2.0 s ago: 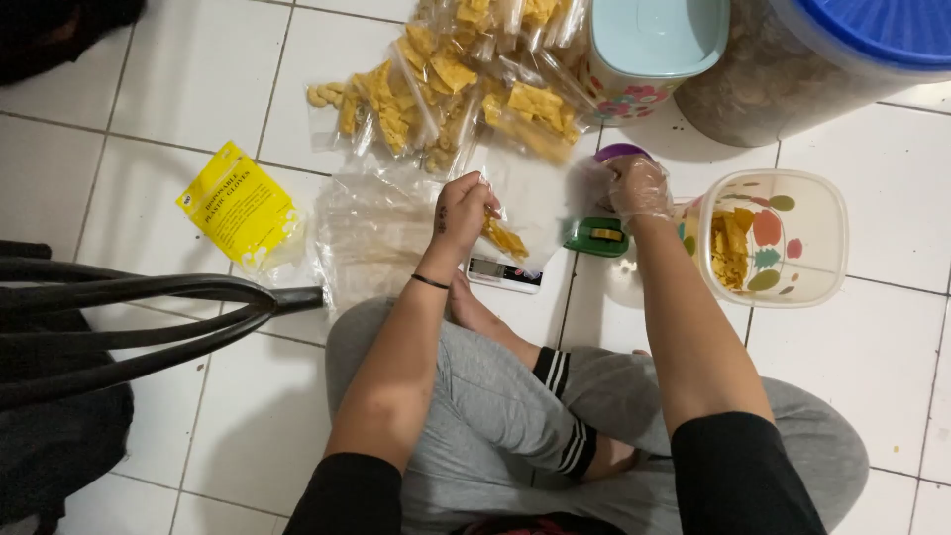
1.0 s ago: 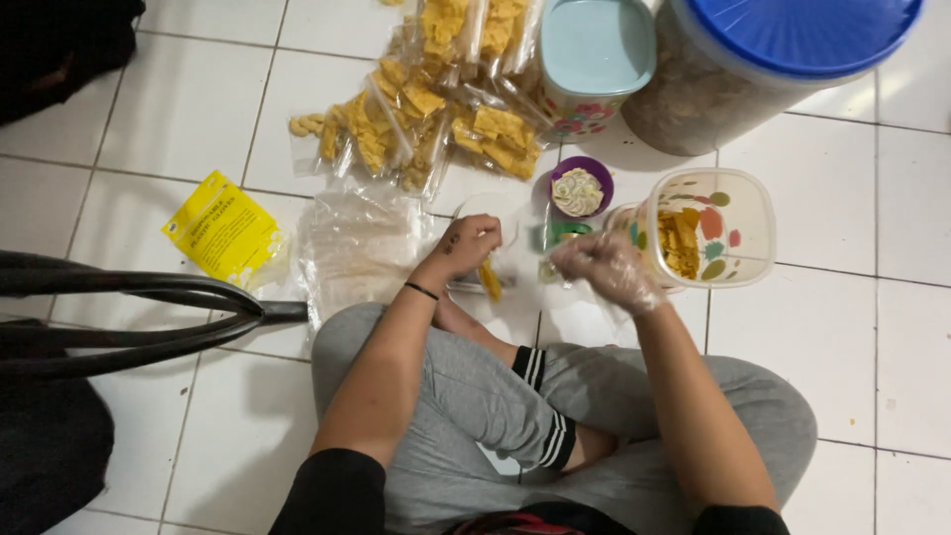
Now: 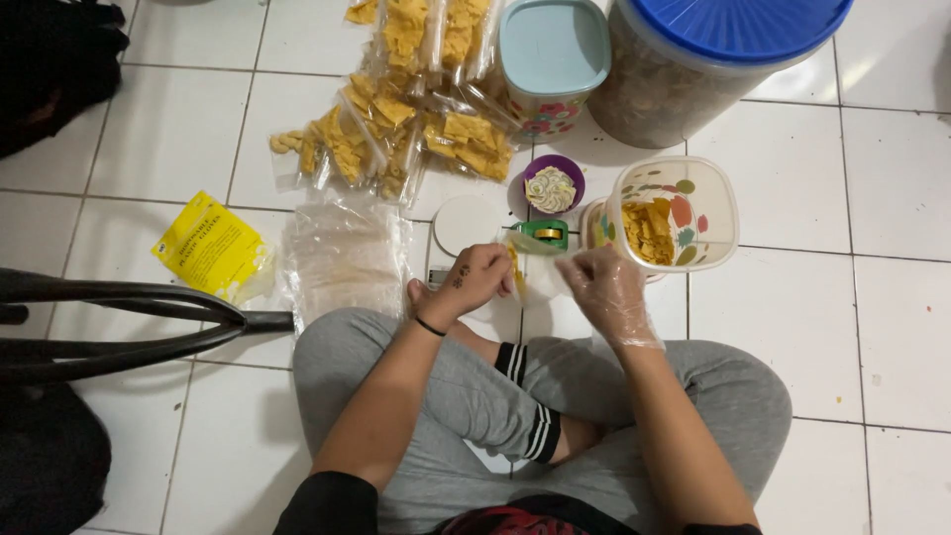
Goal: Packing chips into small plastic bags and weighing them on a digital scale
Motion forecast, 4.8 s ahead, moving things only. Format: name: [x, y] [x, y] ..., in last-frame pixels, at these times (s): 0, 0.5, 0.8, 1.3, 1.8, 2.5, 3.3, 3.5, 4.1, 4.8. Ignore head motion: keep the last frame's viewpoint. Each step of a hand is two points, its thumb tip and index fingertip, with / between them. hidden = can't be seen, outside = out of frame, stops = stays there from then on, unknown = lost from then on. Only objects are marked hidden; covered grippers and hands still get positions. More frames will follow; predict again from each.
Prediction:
left hand: [509, 263]/[509, 286] [512, 264]/[513, 285] [507, 259]/[510, 282] [495, 239]/[488, 256] [521, 251]/[519, 252] [515, 243]/[519, 254] [506, 247]/[515, 251] [504, 244]/[514, 247] [499, 245]/[514, 241] [493, 245]/[507, 254]
right hand: [562, 264]/[570, 283] [540, 284]/[542, 287] [539, 264]/[521, 261] [517, 298]/[536, 268] [550, 274]/[548, 264] [541, 272]/[543, 268] [562, 261]/[560, 263] [559, 257]/[558, 256] [571, 258]/[568, 248] [574, 254]/[572, 252]

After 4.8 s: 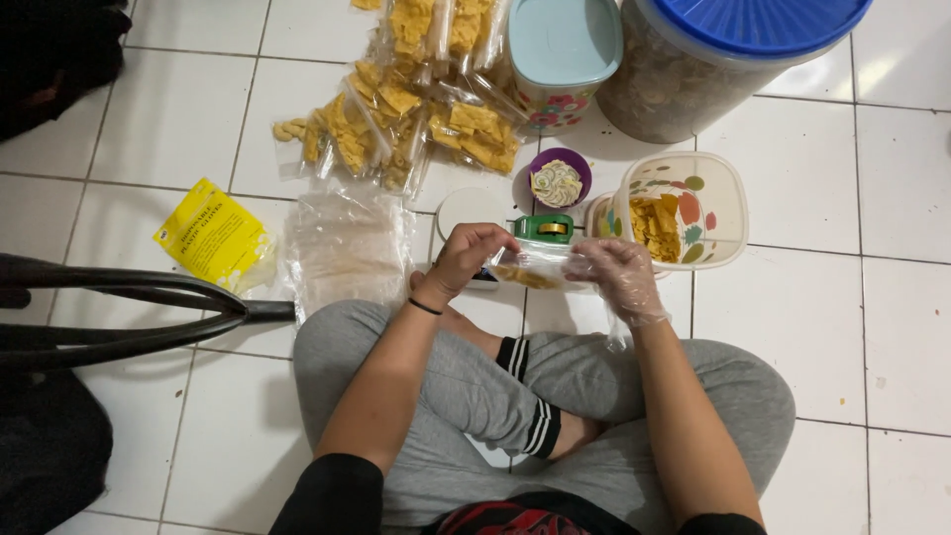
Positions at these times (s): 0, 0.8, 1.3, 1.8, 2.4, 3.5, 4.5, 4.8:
left hand: [505, 237]/[518, 247] [517, 252]/[527, 227] [508, 243]/[521, 235] [515, 252]/[520, 239] [530, 276]/[536, 260] [516, 251]/[521, 244] [505, 246]/[516, 238] [514, 250]/[520, 240]
right hand: [585, 248]/[583, 247] [572, 269]/[574, 265] [595, 256]/[588, 245] [585, 262]/[583, 246] [539, 284]/[546, 275] [571, 263]/[570, 255] [584, 261]/[580, 253] [577, 262]/[581, 242]

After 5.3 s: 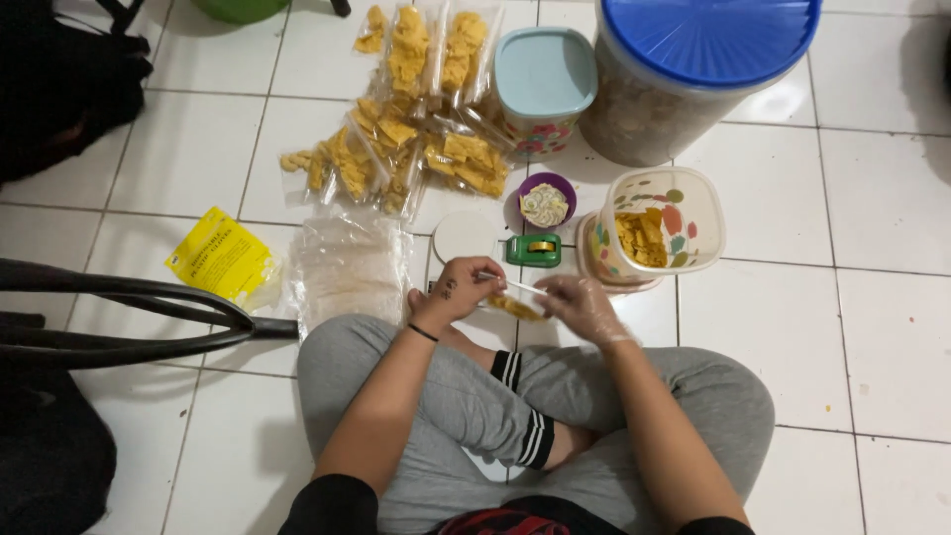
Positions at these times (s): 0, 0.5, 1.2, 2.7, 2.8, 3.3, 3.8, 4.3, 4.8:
small clear plastic bag of chips: [517, 300] [523, 298] [525, 299] [540, 310] stops
left hand: [500, 286]/[504, 278] [491, 274]/[502, 268] [501, 271]/[508, 264] [529, 256]/[519, 246] [525, 251]/[519, 253] [524, 257]/[527, 262] [516, 256]/[520, 261] [517, 257]/[519, 265] [498, 256]/[504, 262]
right hand: [539, 300]/[536, 290] [560, 287]/[556, 278] [561, 281]/[556, 275] [562, 295]/[542, 261] stops

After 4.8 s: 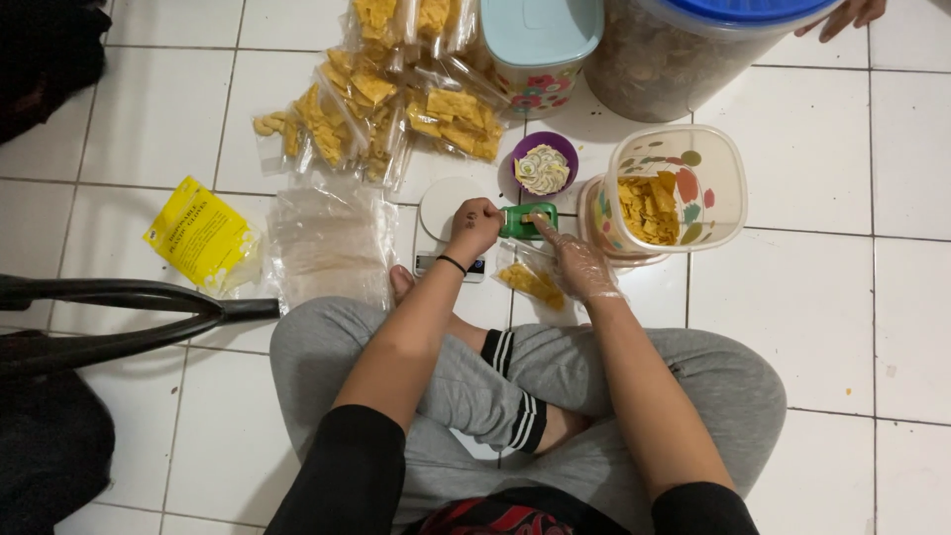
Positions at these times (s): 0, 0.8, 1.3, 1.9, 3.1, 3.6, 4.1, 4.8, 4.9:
small clear plastic bag of chips: [533, 279] [530, 281] [518, 256] [516, 237] [520, 241] [521, 248] [515, 264] [511, 255] [512, 252]
left hand: [492, 215]/[499, 221] [490, 219]/[494, 233] [493, 214]/[505, 211] [525, 231]/[524, 232] [524, 226]/[523, 236] [519, 232]/[509, 227] [514, 255]/[519, 256] [493, 236]/[506, 230] [490, 235]/[506, 232]
right hand: [559, 262]/[534, 220] [557, 265]/[532, 222] [541, 256]/[537, 244] [535, 243]/[526, 236] [540, 240]/[535, 233] [541, 244]/[549, 234] [528, 264]/[526, 256] [558, 239]/[546, 233] [557, 238]/[545, 231]

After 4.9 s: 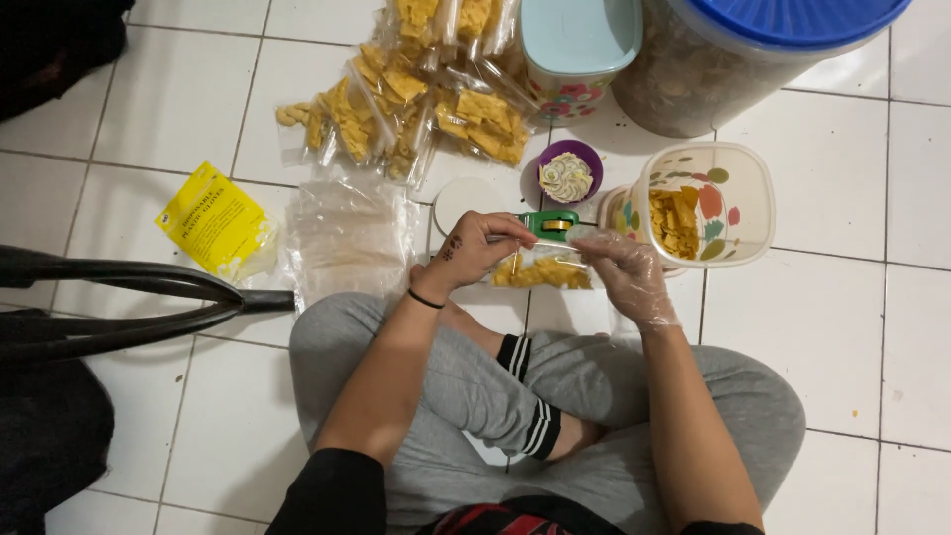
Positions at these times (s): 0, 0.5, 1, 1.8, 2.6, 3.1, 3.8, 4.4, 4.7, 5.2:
small clear plastic bag of chips: [544, 266] [553, 288] [528, 290] [482, 209] outside outside outside stops
left hand: [517, 246]/[534, 244] [533, 267]/[553, 275] [524, 269]/[523, 277] [495, 215]/[494, 229] [484, 185]/[472, 158] [487, 187]/[474, 162] [345, 197]/[344, 194] [351, 256]/[336, 244] [340, 253]/[316, 234] [339, 239]/[349, 244]
right hand: [584, 252]/[573, 246] [546, 281]/[549, 267] [536, 283]/[535, 279] [502, 212]/[496, 219] outside outside [390, 239]/[378, 200] [394, 255]/[385, 225] [390, 250]/[390, 247] [379, 233]/[382, 235]

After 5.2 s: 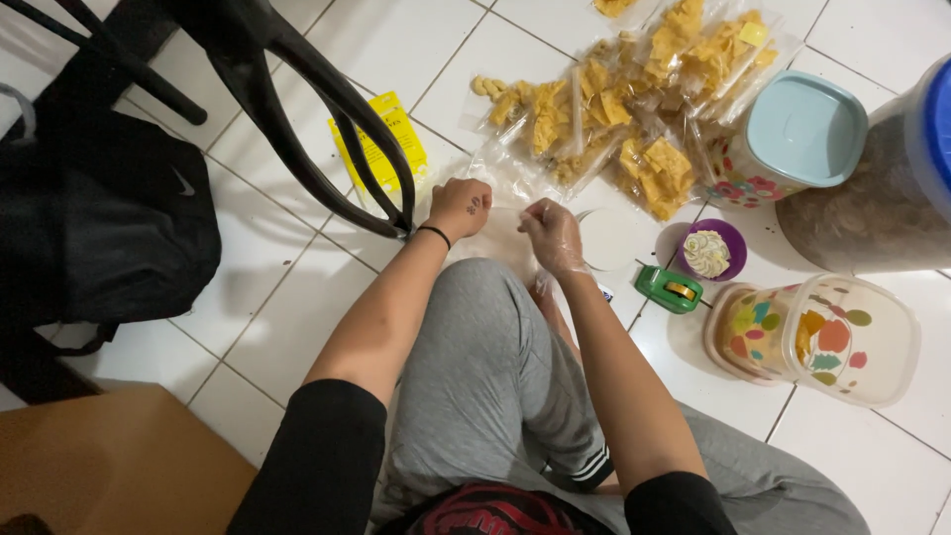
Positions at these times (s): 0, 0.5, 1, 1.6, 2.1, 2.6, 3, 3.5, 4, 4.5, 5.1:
empty clear plastic bag: [505, 215] [505, 216] [526, 182] [566, 164] [622, 248] [658, 317] [663, 313] [663, 335] [646, 316] [656, 310] [665, 310]
left hand: [480, 206]/[486, 214] [461, 189]/[464, 191] [505, 124]/[509, 115] [529, 150]/[534, 152] [610, 201]/[615, 199] [627, 290]/[634, 273] [636, 259]/[637, 264] [636, 285]/[633, 307] [643, 272]/[634, 296] [665, 291]/[643, 316] [675, 307]/[646, 326]
right hand: [524, 218]/[525, 221] [546, 219]/[548, 214] [521, 224]/[526, 225] [563, 215]/[570, 212] [625, 271]/[621, 263] [713, 341]/[710, 335] [708, 336]/[710, 330] [720, 325]/[722, 320] [688, 326]/[713, 315] [637, 345]/[649, 318] [641, 339]/[653, 321]

